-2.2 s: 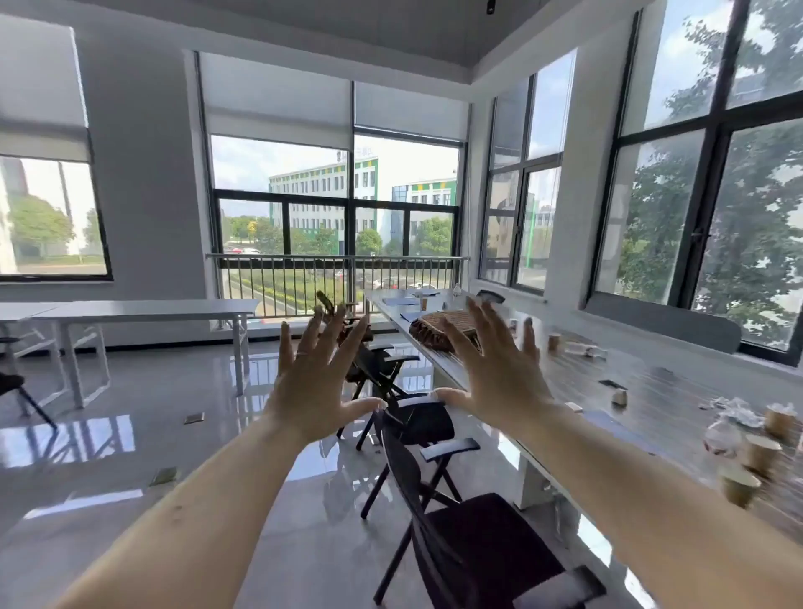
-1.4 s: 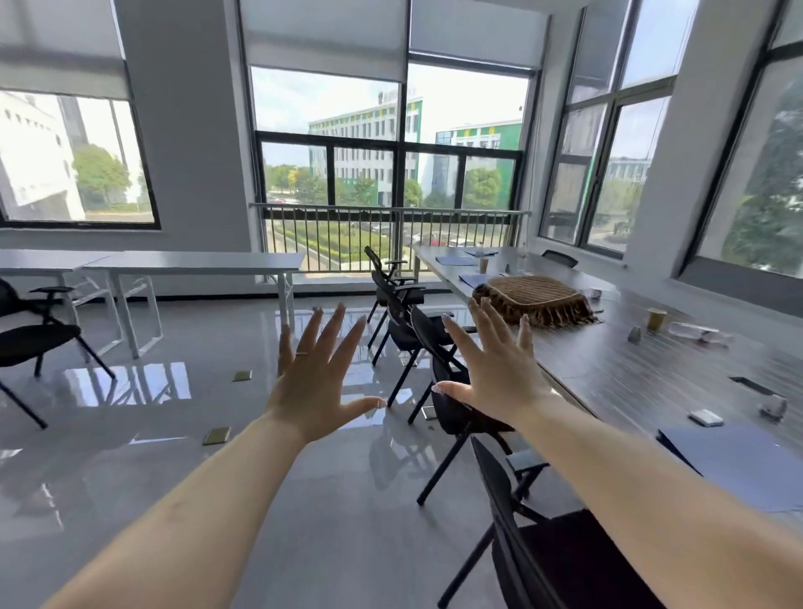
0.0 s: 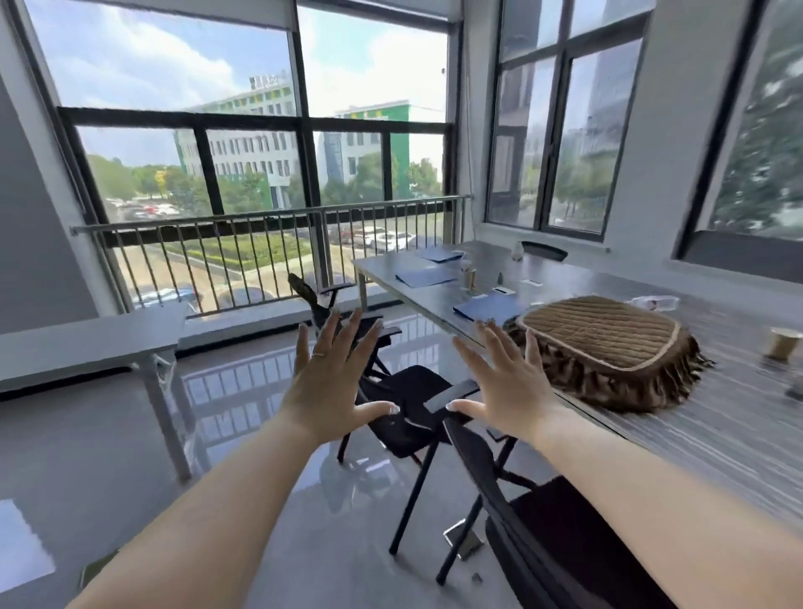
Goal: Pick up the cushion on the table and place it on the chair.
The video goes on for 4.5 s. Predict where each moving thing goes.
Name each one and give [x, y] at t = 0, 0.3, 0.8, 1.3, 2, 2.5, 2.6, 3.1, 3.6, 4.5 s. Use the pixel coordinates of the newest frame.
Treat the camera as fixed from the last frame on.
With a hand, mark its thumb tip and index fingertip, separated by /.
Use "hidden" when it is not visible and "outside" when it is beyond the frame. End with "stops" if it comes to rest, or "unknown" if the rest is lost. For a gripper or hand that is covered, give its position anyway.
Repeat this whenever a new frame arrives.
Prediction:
brown quilted cushion: [602, 333] [602, 333] [602, 333] [602, 333] [596, 332] [584, 319] [575, 313] [497, 275] [389, 256] [286, 227]
left hand: [398, 406]/[371, 317] [419, 326]/[407, 267] [470, 276]/[458, 244] [533, 283]/[527, 264] [557, 315]/[545, 304] [548, 303]/[539, 286] [539, 297]/[528, 279] [454, 268]/[440, 252] [350, 254]/[330, 243] [255, 231]/[236, 223]
right hand: [447, 400]/[456, 327] [463, 334]/[479, 286] [513, 299]/[532, 271] [569, 300]/[597, 286] [626, 352]/[667, 353] [623, 341]/[658, 324] [617, 333]/[653, 315] [541, 290]/[572, 272] [430, 260]/[450, 246] [320, 228]/[333, 223]

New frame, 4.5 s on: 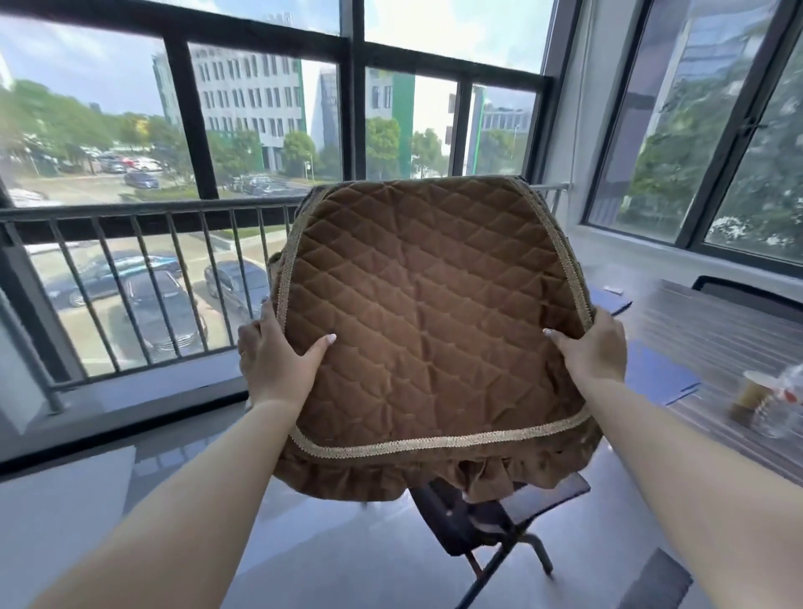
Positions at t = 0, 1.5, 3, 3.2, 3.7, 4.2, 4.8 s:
brown quilted cushion: [429, 316] [450, 245] [464, 292] [456, 327] [457, 382] [471, 416] [471, 429]
left hand: [331, 331]/[264, 297] [464, 237]/[473, 209] [442, 258]/[438, 268] [439, 301]/[430, 306] [437, 366]/[431, 361] [450, 401]/[444, 395] [441, 415]/[438, 409]
right hand: [544, 328]/[581, 312] [492, 234]/[495, 224] [533, 334]/[572, 358] [518, 375]/[548, 399] [508, 434]/[539, 460] [516, 470]/[545, 495] [501, 491]/[528, 519]

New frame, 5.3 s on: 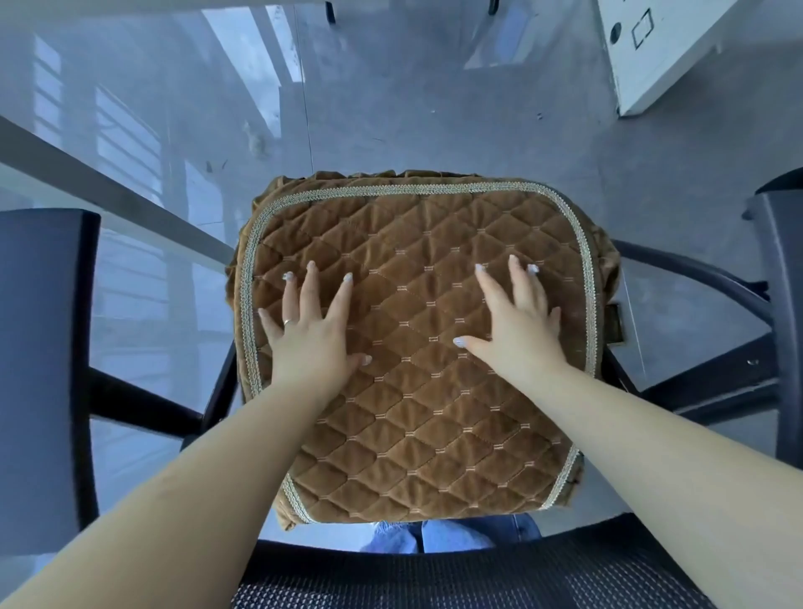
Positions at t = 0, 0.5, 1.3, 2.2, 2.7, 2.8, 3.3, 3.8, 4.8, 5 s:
left hand: [369, 351]/[343, 268] [374, 377]/[356, 307] [453, 424]/[434, 374] unknown
right hand: [456, 335]/[481, 262] [444, 379]/[459, 308] [512, 411]/[510, 371] unknown

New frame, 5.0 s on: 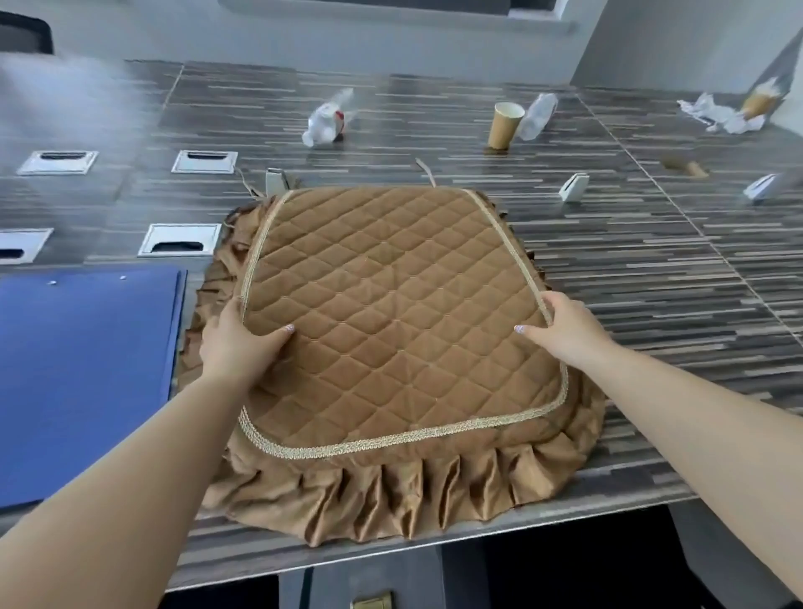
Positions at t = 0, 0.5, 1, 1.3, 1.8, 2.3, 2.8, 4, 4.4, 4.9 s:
brown quilted cushion: [395, 314] [399, 310] [397, 383] outside outside hidden hidden outside outside outside
left hand: [293, 324]/[237, 296] [290, 316]/[220, 284] [217, 490]/[64, 445] unknown
right hand: [513, 328]/[540, 295] [511, 307]/[556, 268] [580, 405]/[635, 345] outside/[721, 549] unknown

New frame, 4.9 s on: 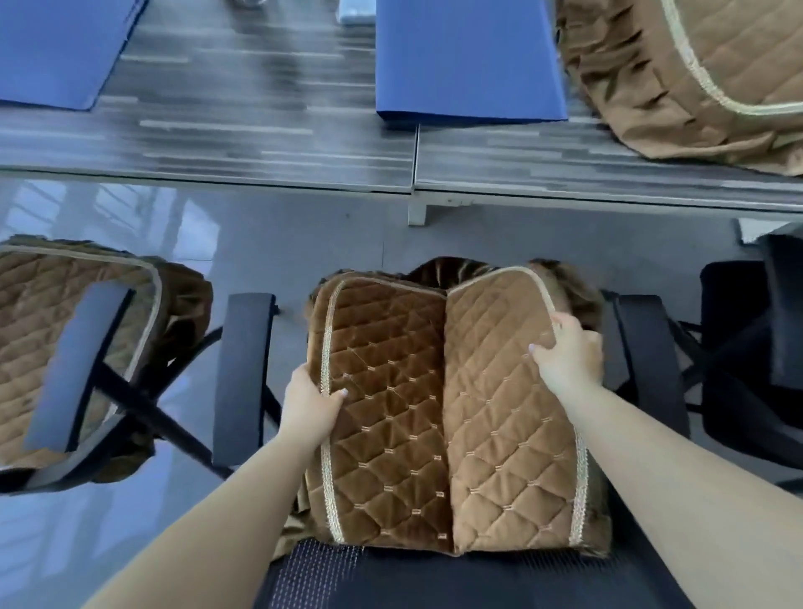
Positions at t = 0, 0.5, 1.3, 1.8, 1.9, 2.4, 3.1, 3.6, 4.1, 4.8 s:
brown quilted cushion: [449, 408] [436, 375] stops
left hand: [348, 385]/[320, 365] [346, 401]/[320, 388] [411, 383]/[398, 325] [408, 377]/[398, 324] [409, 395]/[395, 342] [408, 435]/[398, 382] [473, 456]/[455, 411] outside/[737, 513] outside outside
right hand: [535, 341]/[555, 313] [524, 368]/[542, 338] [455, 376]/[462, 329] [450, 379]/[456, 334] [451, 411]/[461, 361] [437, 438]/[454, 385] [505, 448]/[515, 412] outside outside outside

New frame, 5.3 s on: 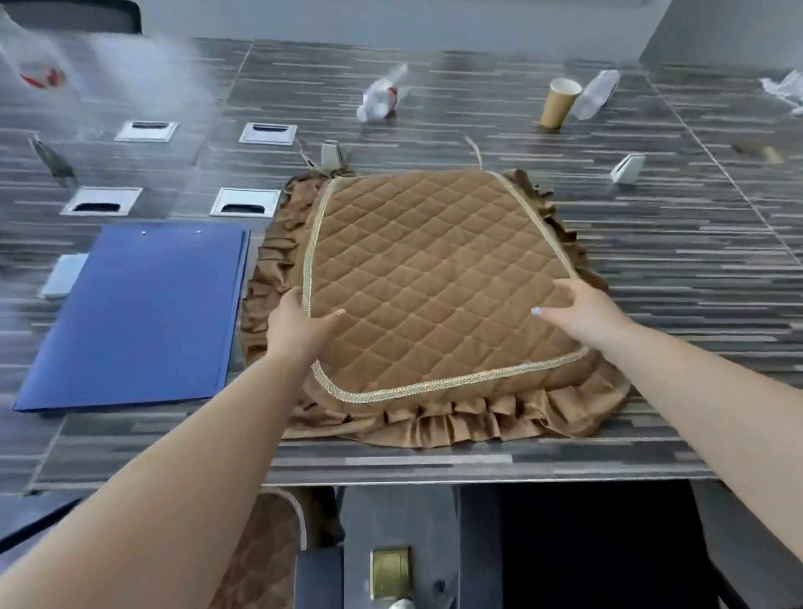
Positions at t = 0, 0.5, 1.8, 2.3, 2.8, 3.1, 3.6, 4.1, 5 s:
brown quilted cushion: [433, 281] [437, 285] [787, 557] outside outside outside outside outside outside
left hand: [342, 308]/[297, 286] [347, 298]/[295, 295] outside outside unknown
right hand: [530, 308]/[553, 280] [525, 303]/[581, 267] outside outside unknown

